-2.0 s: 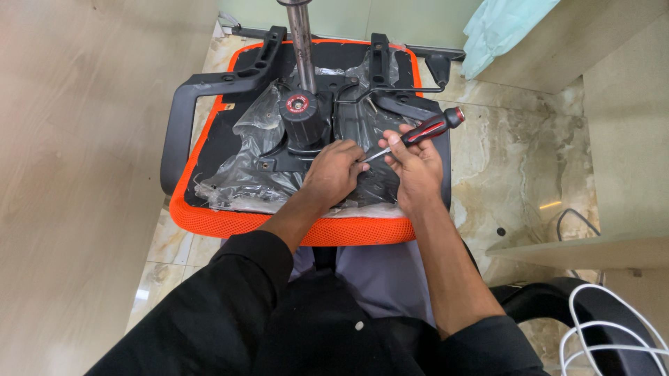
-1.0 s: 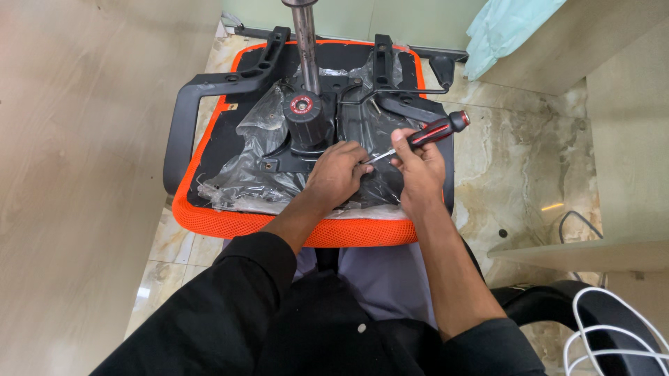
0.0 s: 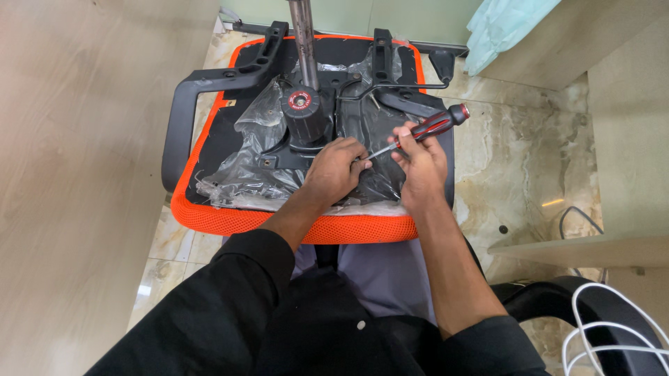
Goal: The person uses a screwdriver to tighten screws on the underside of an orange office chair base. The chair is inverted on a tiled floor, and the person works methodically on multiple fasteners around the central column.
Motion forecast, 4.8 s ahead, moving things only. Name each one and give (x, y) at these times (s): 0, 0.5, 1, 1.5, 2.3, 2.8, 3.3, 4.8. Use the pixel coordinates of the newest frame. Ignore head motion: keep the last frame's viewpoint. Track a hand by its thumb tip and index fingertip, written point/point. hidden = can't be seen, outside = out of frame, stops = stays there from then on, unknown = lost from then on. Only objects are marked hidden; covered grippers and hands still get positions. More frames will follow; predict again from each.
red and black screwdriver: (425, 129) (425, 130) (422, 128) (424, 126) (425, 130) (424, 131) (423, 129) (422, 112)
right hand: (403, 132)/(407, 125) (401, 137)/(406, 125) (402, 138)/(405, 125) (401, 138)/(406, 126) (397, 136)/(405, 126) (395, 135)/(403, 125) (393, 134)/(400, 124) (413, 120)/(427, 110)

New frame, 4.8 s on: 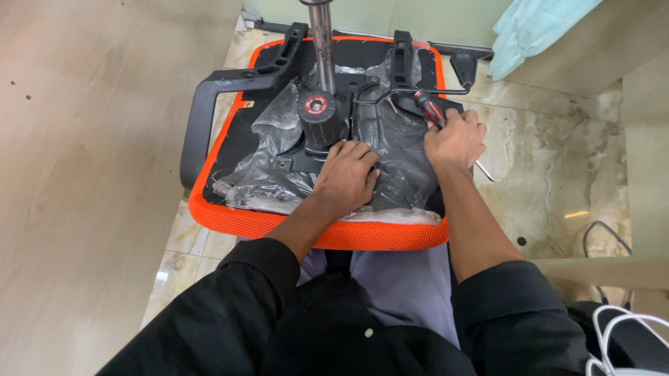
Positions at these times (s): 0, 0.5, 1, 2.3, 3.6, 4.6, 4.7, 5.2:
red and black screwdriver: (439, 119) (448, 123) (447, 126) (445, 149) (447, 156) (439, 160) stops
orange office chair: (326, 141) (323, 141) (322, 144) (316, 142) stops
left hand: (377, 172)/(377, 158) (369, 177)/(369, 160) (362, 178)/(356, 160) (351, 167)/(349, 153) (373, 174)/(366, 173) (412, 145)/(410, 103) (414, 147)/(409, 101) (424, 130)/(425, 111)
right hand: (430, 126)/(445, 117) (433, 137)/(461, 107) (433, 138)/(455, 135) (432, 158)/(439, 149) (433, 168)/(435, 152) (428, 171)/(436, 159) (429, 172)/(437, 157) (429, 177)/(436, 163)

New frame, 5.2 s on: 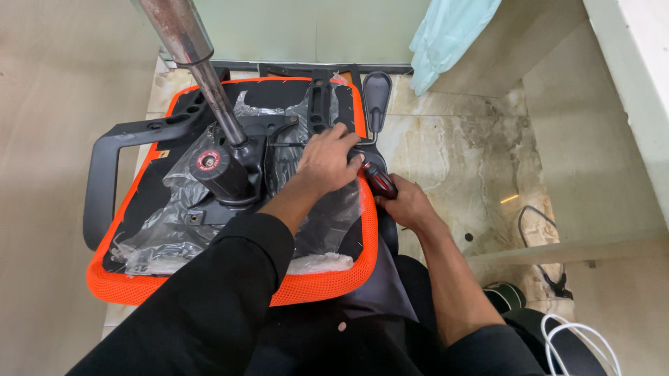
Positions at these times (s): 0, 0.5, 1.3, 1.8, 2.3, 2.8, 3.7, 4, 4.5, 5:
red and black screwdriver: (384, 185) (432, 149) (432, 86) (430, 104) (421, 70) (388, 88) (378, 95) (375, 102) (378, 99) (381, 100)
left hand: (361, 159)/(360, 138) (350, 158)/(349, 142) (349, 163)/(359, 142) (350, 160)/(343, 146) (343, 171)/(346, 140) (344, 160)/(343, 143) (339, 170)/(345, 132) stops
right hand: (377, 200)/(383, 184) (410, 161)/(416, 159) (413, 93)/(436, 81) (406, 113)/(430, 94) (399, 75)/(421, 58) (372, 101)/(392, 75) (364, 101)/(374, 85) (352, 109)/(379, 98) (355, 100)/(382, 87) (362, 102)/(386, 89)

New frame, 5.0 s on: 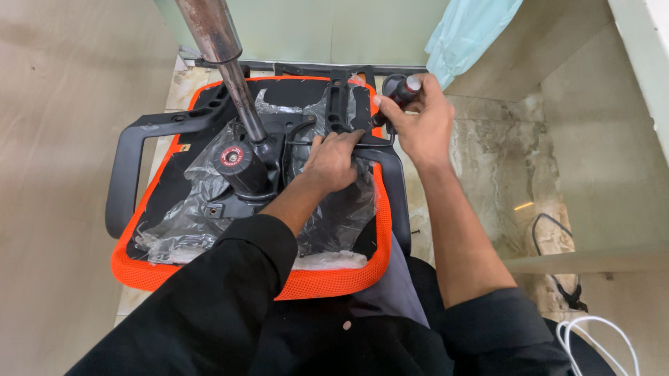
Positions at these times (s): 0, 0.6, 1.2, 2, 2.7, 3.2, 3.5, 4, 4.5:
left hand: (350, 171)/(359, 131) (349, 170)/(359, 131) (371, 154)/(362, 134) (379, 132)/(371, 126) (374, 140)/(369, 138) (375, 135)/(366, 130) (373, 133)/(370, 128) (371, 132)/(367, 133) (374, 137)/(367, 131)
right hand: (379, 100)/(402, 89) (371, 105)/(394, 89) (379, 103)/(393, 85) (386, 112)/(399, 88) (379, 107)/(401, 93) (384, 105)/(401, 91) (384, 102)/(392, 78) (401, 92)/(414, 80) (385, 110)/(399, 94)

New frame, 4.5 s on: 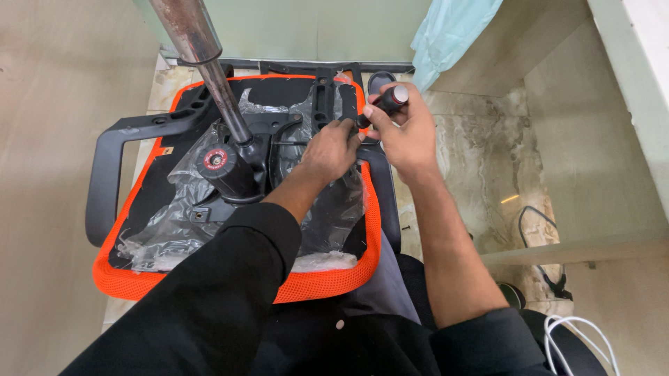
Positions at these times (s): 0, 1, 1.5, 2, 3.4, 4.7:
red and black screwdriver: (382, 107) (379, 116) (378, 119) (382, 121) (385, 121) (375, 119)
right hand: (369, 109)/(383, 93) (367, 125)/(384, 91) (370, 128)/(387, 82) (371, 130)/(379, 94) (381, 126)/(389, 97) (356, 121)/(376, 94)

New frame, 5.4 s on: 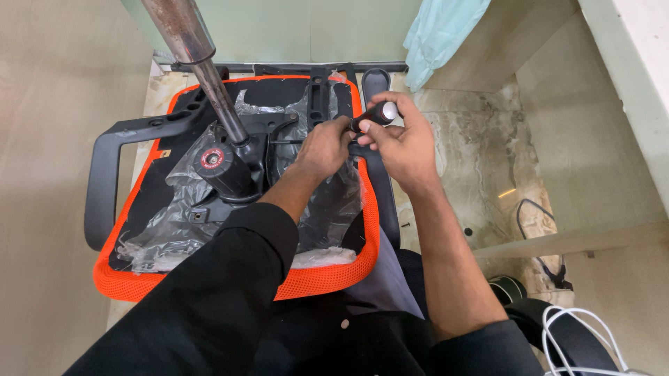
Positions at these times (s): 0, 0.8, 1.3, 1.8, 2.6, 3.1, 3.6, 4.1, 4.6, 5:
red and black screwdriver: (372, 117) (389, 121) (386, 116) (374, 118) (371, 125) (371, 122) (368, 124) (363, 124) (369, 123) (371, 125)
right hand: (367, 126)/(375, 101) (387, 107)/(400, 110) (371, 109)/(393, 99) (362, 114)/(379, 100) (368, 127)/(370, 107) (374, 128)/(378, 106) (367, 129)/(373, 107) (353, 136)/(364, 113) (362, 131)/(374, 112) (370, 135)/(374, 113)

